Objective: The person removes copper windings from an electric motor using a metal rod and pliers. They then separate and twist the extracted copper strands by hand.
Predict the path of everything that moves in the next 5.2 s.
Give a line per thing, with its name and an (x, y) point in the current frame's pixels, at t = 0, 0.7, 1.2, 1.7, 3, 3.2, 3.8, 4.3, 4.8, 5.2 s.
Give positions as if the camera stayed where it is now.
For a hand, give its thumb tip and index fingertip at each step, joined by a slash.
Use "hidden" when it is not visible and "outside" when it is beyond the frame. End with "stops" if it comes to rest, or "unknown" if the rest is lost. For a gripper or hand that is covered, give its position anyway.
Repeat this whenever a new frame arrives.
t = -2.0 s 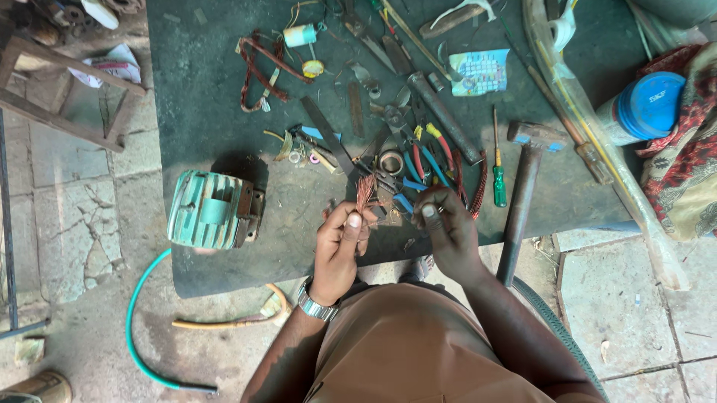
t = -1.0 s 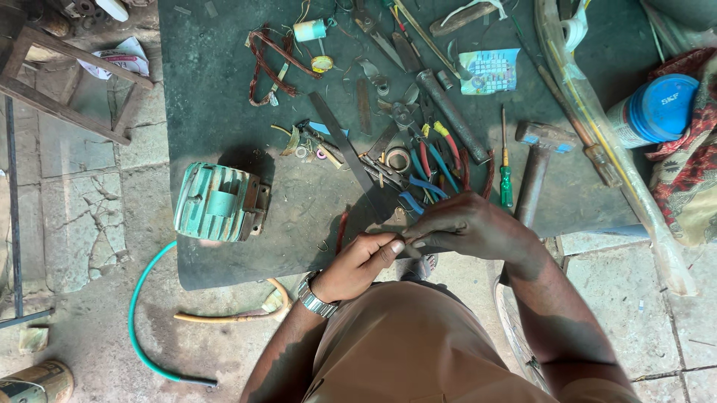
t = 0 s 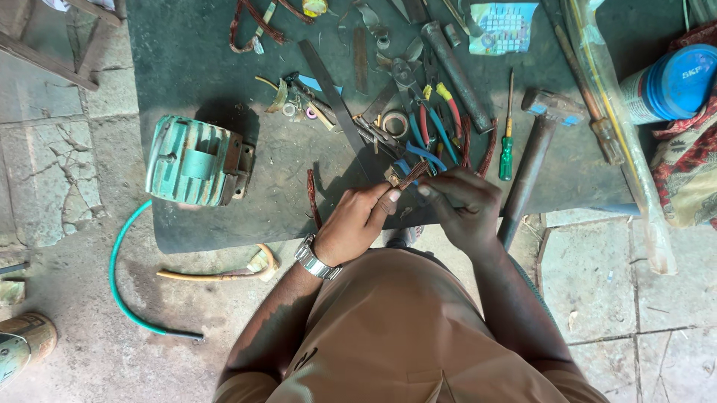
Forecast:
long copper wire bundle: (314, 207) (318, 208) (298, 214) (316, 209) (302, 210) (304, 211) (300, 214) (280, 196) (315, 173) (309, 180)
U-shaped copper wire bundle: (487, 159) (487, 159) (487, 159) (487, 159) (487, 159) (487, 159) (487, 159) (487, 159) (509, 201) (627, 207)
left hand: (395, 194)/(393, 199) (389, 231)/(407, 214) (385, 213)/(394, 200) (402, 238)/(415, 223) (389, 213)/(398, 203) (391, 214)/(401, 207) (379, 227)/(388, 212) (339, 171)/(343, 159) (378, 160)/(377, 139) (449, 175)/(463, 159)
right hand: (423, 190)/(424, 183) (426, 208)/(423, 206) (418, 215)/(412, 205) (419, 222)/(421, 222) (411, 217)/(401, 205) (411, 215)/(403, 207) (404, 217)/(404, 208) (477, 169)/(482, 157) (488, 171)/(497, 165) (481, 205)/(495, 186)

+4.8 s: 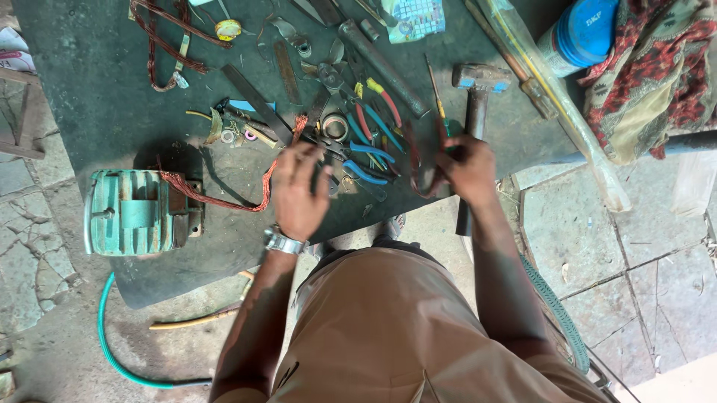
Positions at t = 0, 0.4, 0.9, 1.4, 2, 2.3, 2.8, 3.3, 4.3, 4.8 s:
U-shaped copper wire bundle: (427, 191) (399, 224) (398, 233) (378, 228) (350, 183) (349, 189) (312, 189) (307, 190) (306, 212) (332, 207)
left hand: (327, 168)/(321, 148) (391, 170)/(402, 152) (381, 192)/(390, 177) (365, 189)/(391, 194) (377, 193)/(383, 193) (383, 194)/(389, 194) (374, 188)/(380, 184) (374, 194)/(378, 193) (376, 203)/(372, 202) (374, 207)/(373, 208)
right hand: (439, 154)/(447, 147) (430, 191)/(441, 170) (427, 191)/(425, 184) (425, 189)/(421, 177) (441, 164)/(443, 152) (415, 171)/(421, 155) (407, 192)/(412, 190) (421, 183)/(425, 176) (409, 184)/(416, 187) (409, 188)/(412, 190)

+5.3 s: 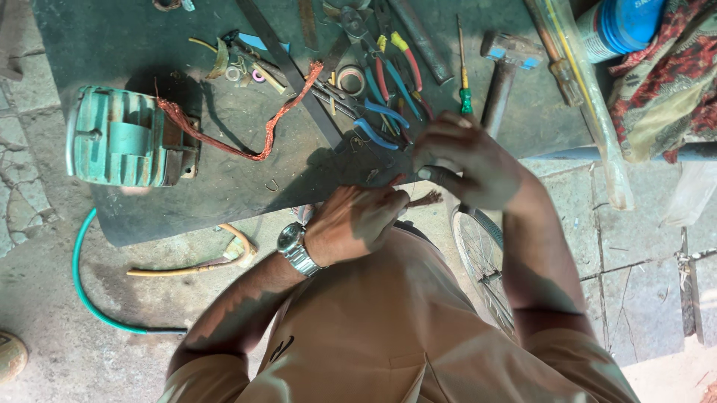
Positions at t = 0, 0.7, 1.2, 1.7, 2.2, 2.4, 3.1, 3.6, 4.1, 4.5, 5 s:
U-shaped copper wire bundle: (417, 201) (400, 158) (348, 177) (372, 181) (384, 148) (389, 152) (399, 168) (416, 173) (438, 227) (342, 332) outside
left hand: (389, 210)/(394, 202) (379, 189)/(379, 175) (397, 210)/(386, 203) (401, 212)/(409, 194) (374, 164)/(379, 158) (379, 166)/(381, 161) (402, 194)/(398, 186) (413, 203)/(408, 198) (415, 232)/(419, 226) (347, 268)/(349, 276) outside
right hand: (424, 175)/(421, 166) (399, 189)/(399, 187) (414, 181)/(404, 171) (412, 192)/(404, 185) (400, 176)/(400, 163) (392, 172)/(394, 163) (413, 190)/(415, 183) (437, 206)/(430, 187) (457, 261)/(480, 246) (383, 380)/(397, 341) outside

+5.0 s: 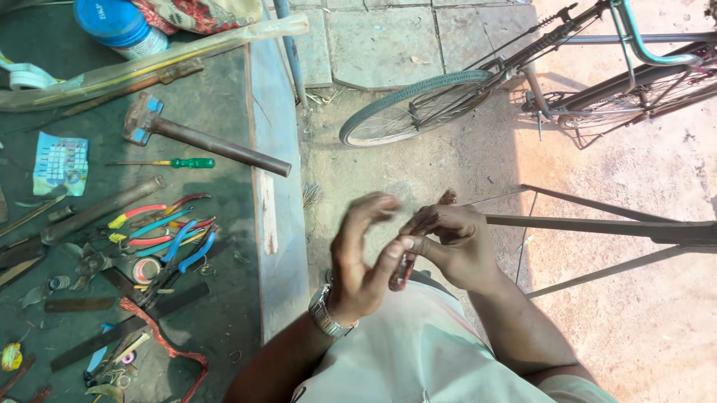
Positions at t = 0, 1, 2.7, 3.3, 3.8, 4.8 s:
U-shaped copper wire bundle: (401, 272) (563, 210) (313, 250) (337, 260) (412, 245) (561, 221)
left hand: (396, 235)/(380, 191) (559, 234)/(540, 236) (356, 290)/(360, 294) (384, 304)/(381, 309) (457, 282)/(455, 285) (579, 254)/(578, 250)
right hand: (406, 239)/(409, 234) (559, 218)/(559, 212) outside unknown

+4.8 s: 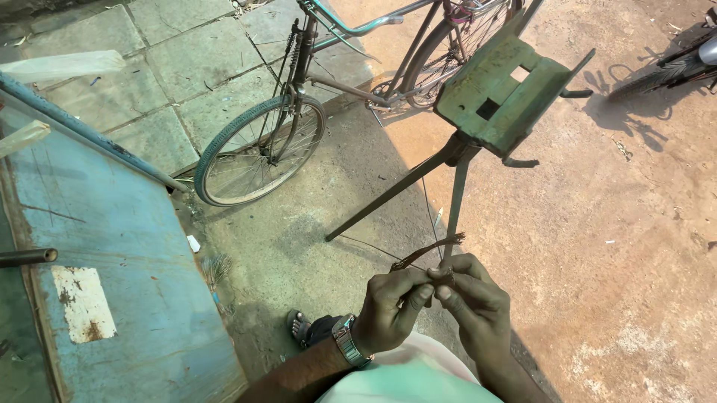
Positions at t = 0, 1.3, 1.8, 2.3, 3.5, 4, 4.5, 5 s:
U-shaped copper wire bundle: (409, 260) hidden hidden hidden (546, 144) (564, 133) (632, 99) (622, 91)
left hand: (430, 286)/(434, 279) (541, 287)/(529, 272) (674, 265)/(652, 241) outside/(716, 229) (600, 171)/(592, 174) (614, 138)/(607, 144) (693, 105)/(684, 109) (673, 99)/(663, 105)
right hand: (442, 292)/(434, 275) (435, 288)/(426, 288) (527, 285)/(514, 284) (605, 249)/(587, 249) (595, 175)/(582, 169) (644, 181)/(638, 159) (495, 314)/(487, 305) (497, 311)/(498, 299)

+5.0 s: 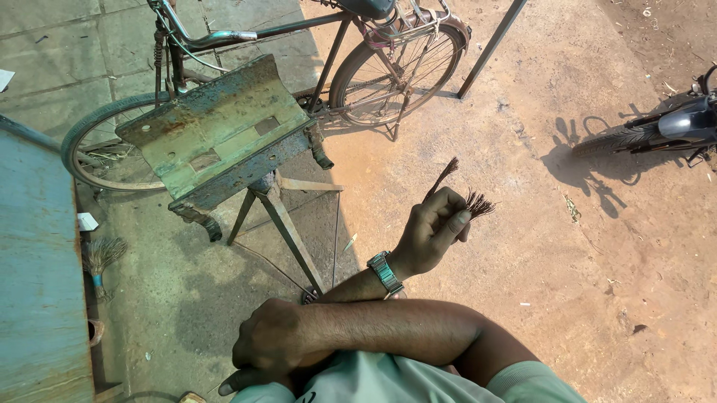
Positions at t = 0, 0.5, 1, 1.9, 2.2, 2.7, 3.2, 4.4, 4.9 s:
U-shaped copper wire bundle: (435, 193) (416, 194) (369, 214) (384, 216) (400, 226) (392, 236) (423, 245) (370, 280) (387, 277)
left hand: (468, 217)/(465, 218) (446, 219)/(446, 219) (375, 233)/(381, 241) (386, 243)/(384, 245) (377, 239)/(381, 243) (373, 244)/(377, 243) (390, 266)/(388, 261) (369, 317)/(357, 310) (380, 308)/(377, 300)
right hand: (232, 389)/(261, 368) (245, 377)/(264, 362) (402, 256)/(405, 241) (399, 241)/(389, 239) (398, 248)/(390, 231) (400, 249)/(391, 242) (391, 268)/(394, 261) (380, 317)/(379, 304) (415, 300)/(400, 275)

